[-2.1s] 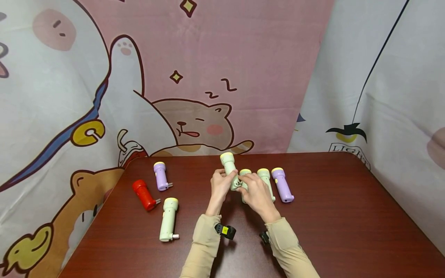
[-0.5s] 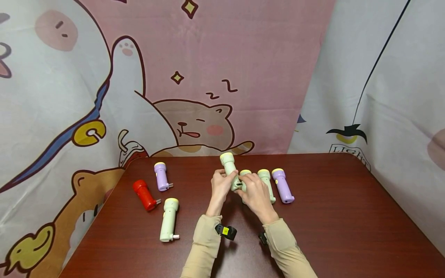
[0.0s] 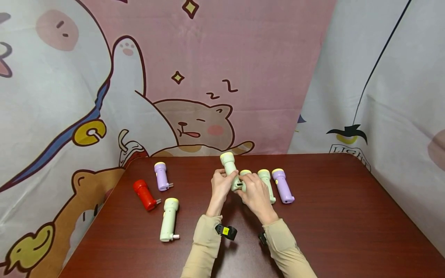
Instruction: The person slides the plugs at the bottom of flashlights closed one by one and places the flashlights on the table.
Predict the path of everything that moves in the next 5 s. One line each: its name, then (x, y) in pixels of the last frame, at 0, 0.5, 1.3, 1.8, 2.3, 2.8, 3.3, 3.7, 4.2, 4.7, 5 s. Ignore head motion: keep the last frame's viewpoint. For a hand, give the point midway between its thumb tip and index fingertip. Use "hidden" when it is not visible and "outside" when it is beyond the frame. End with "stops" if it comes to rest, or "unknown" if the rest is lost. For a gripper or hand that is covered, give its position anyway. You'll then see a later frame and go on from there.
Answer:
pale green flashlight: (232, 171) (232, 171) (233, 171) (229, 172) (228, 183) (230, 186) stops
left hand: (235, 172) (235, 172) (236, 171) (232, 173) (232, 184) (235, 186) (234, 186) (235, 187) (227, 183) (206, 189) (183, 192)
right hand: (240, 185) (240, 186) (240, 188) (252, 181) (267, 183) (269, 187) stops

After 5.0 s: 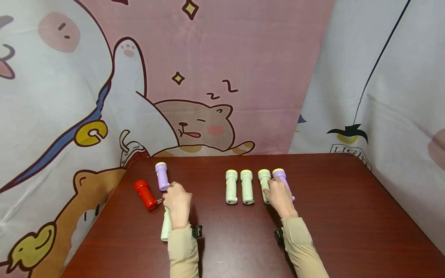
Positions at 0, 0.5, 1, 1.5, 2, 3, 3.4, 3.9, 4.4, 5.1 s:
pale green flashlight: (168, 220) (170, 217) (171, 217) (172, 216) (175, 212) (194, 191) (201, 185) (209, 180) (214, 177) (219, 174)
left hand: (183, 192) (174, 211) (170, 215) (170, 215) (175, 211) (197, 191) (204, 185) (211, 180) (216, 176) (222, 174)
right hand: (269, 188) (269, 188) (269, 189) (270, 189) (269, 189) (269, 188) (267, 186) (260, 180) (247, 182) (236, 184)

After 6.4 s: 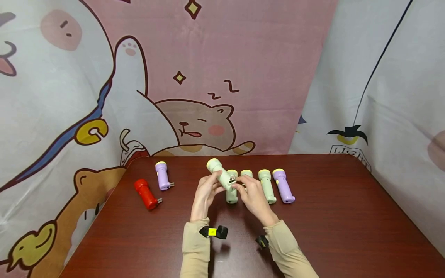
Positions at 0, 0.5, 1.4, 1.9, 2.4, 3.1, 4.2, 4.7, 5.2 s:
pale green flashlight: (222, 175) (222, 175) (223, 176) (224, 175) (223, 175) (223, 176) (222, 174) (217, 177) (213, 181)
left hand: (226, 173) (225, 173) (226, 174) (227, 175) (227, 175) (227, 175) (225, 174) (220, 176) (216, 180)
right hand: (235, 184) (235, 185) (235, 188) (235, 188) (234, 189) (234, 190) (234, 187) (244, 184) (248, 189)

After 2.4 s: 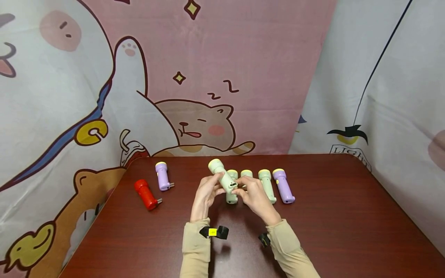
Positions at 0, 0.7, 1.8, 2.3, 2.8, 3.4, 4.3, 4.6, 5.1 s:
pale green flashlight: (223, 175) (223, 176) (222, 175) (217, 177) (213, 181) (212, 186) stops
left hand: (227, 175) (227, 175) (225, 174) (220, 176) (216, 180) (216, 186) (217, 186) (217, 187) (197, 172)
right hand: (234, 189) (234, 190) (234, 187) (243, 184) (248, 190) (248, 194) stops

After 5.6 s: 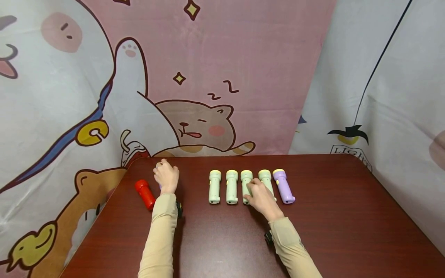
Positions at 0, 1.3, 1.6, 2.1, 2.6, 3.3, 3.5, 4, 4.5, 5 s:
purple flashlight: (161, 178) (163, 176) (167, 173) (179, 169) (196, 169) (213, 169) (217, 169) (222, 169) stops
left hand: (171, 166) (164, 175) (168, 171) (179, 167) (195, 167) (213, 168) (216, 168) (222, 168) (224, 169) (225, 170)
right hand: (248, 196) (248, 194) (248, 194) (246, 189) (242, 185) (236, 182) stops

